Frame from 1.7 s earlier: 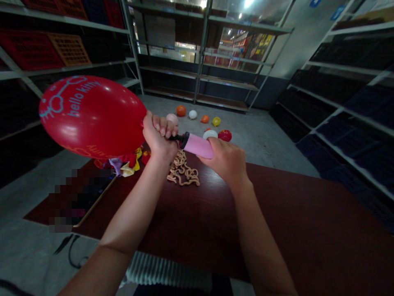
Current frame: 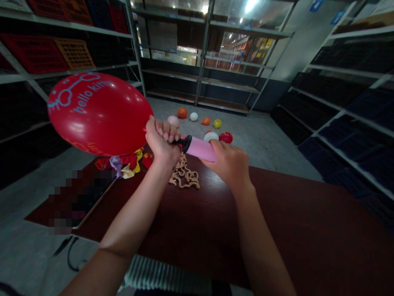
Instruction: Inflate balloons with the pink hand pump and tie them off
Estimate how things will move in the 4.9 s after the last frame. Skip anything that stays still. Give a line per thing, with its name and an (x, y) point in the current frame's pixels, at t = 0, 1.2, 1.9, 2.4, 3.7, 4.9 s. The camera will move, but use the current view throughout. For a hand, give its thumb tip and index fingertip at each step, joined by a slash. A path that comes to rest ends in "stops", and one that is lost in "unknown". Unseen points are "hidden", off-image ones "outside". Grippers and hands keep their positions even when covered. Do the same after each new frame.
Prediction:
red Hello Kitty balloon: (100, 114) (41, 110) (77, 115) (46, 132) (92, 108) (71, 110)
pink hand pump: (199, 149) (216, 149) (197, 148) (206, 146) (197, 150) (208, 150)
left hand: (153, 114)/(159, 134) (106, 104)/(118, 128) (145, 103)/(154, 133) (125, 107)/(130, 128) (155, 115)/(158, 133) (145, 112)/(155, 137)
right hand: (204, 154)/(210, 147) (221, 155)/(224, 145) (201, 154)/(206, 144) (216, 151)/(219, 141) (199, 158)/(205, 146) (211, 157)/(216, 148)

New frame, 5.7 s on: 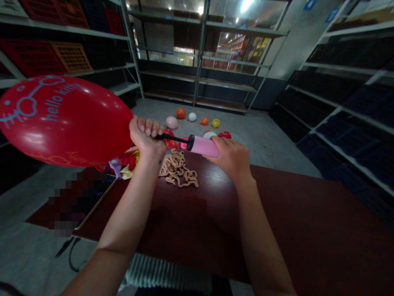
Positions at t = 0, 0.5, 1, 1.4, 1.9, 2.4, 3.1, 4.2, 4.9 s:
red Hello Kitty balloon: (65, 121) (48, 115) (70, 112) (92, 115) (56, 125) (36, 121) (97, 117) (43, 116) (96, 115)
pink hand pump: (201, 146) (213, 144) (203, 151) (196, 148) (204, 146) (208, 146) (196, 148) (210, 145) (197, 147)
left hand: (139, 109)/(142, 131) (109, 109)/(114, 128) (138, 112)/(150, 138) (149, 113)/(154, 134) (130, 113)/(134, 130) (108, 107)/(116, 127) (151, 113)/(155, 134) (112, 106)/(124, 132) (151, 112)/(157, 134)
right hand: (206, 151)/(211, 141) (219, 151)/(223, 140) (207, 156)/(210, 145) (199, 153)/(205, 144) (210, 150)/(215, 142) (214, 152)/(218, 144) (199, 154)/(205, 144) (217, 150)/(221, 141) (200, 152)/(205, 144)

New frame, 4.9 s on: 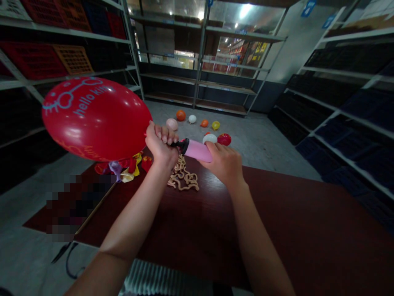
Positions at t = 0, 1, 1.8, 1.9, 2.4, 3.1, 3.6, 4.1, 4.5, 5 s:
red Hello Kitty balloon: (97, 118) (56, 134) (85, 125) (77, 126) (45, 123) (69, 111) (69, 119) (50, 122) (73, 132) (108, 125)
pink hand pump: (198, 150) (205, 151) (194, 151) (196, 150) (207, 147) (199, 153) (196, 150) (209, 149) (204, 154) (197, 153)
left hand: (152, 115)/(158, 138) (124, 115)/(135, 132) (149, 121)/(153, 136) (145, 118)/(149, 136) (120, 113)/(123, 131) (152, 114)/(162, 140) (142, 116)/(146, 135) (127, 117)/(131, 132) (139, 117)/(144, 134) (155, 118)/(161, 138)
right hand: (201, 156)/(205, 147) (212, 157)/(216, 148) (201, 155)/(203, 145) (204, 154)/(205, 144) (217, 152)/(219, 142) (203, 158)/(207, 151) (204, 155)/(205, 141) (216, 154)/(219, 145) (210, 159)/(212, 149) (199, 161)/(205, 150)

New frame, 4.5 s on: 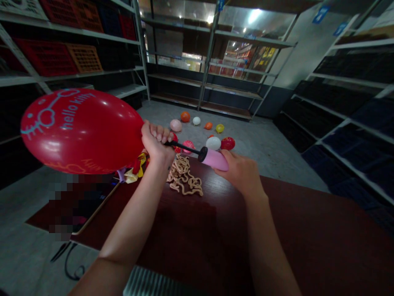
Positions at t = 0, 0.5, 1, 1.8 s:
red Hello Kitty balloon: (83, 131) (117, 125) (70, 113) (81, 139)
left hand: (148, 118)/(152, 136) (163, 120)/(169, 141) (145, 115)/(153, 135) (147, 117)/(161, 141)
right hand: (217, 164)/(219, 153) (206, 165)/(212, 155) (206, 169)/(212, 154) (216, 165)/(221, 156)

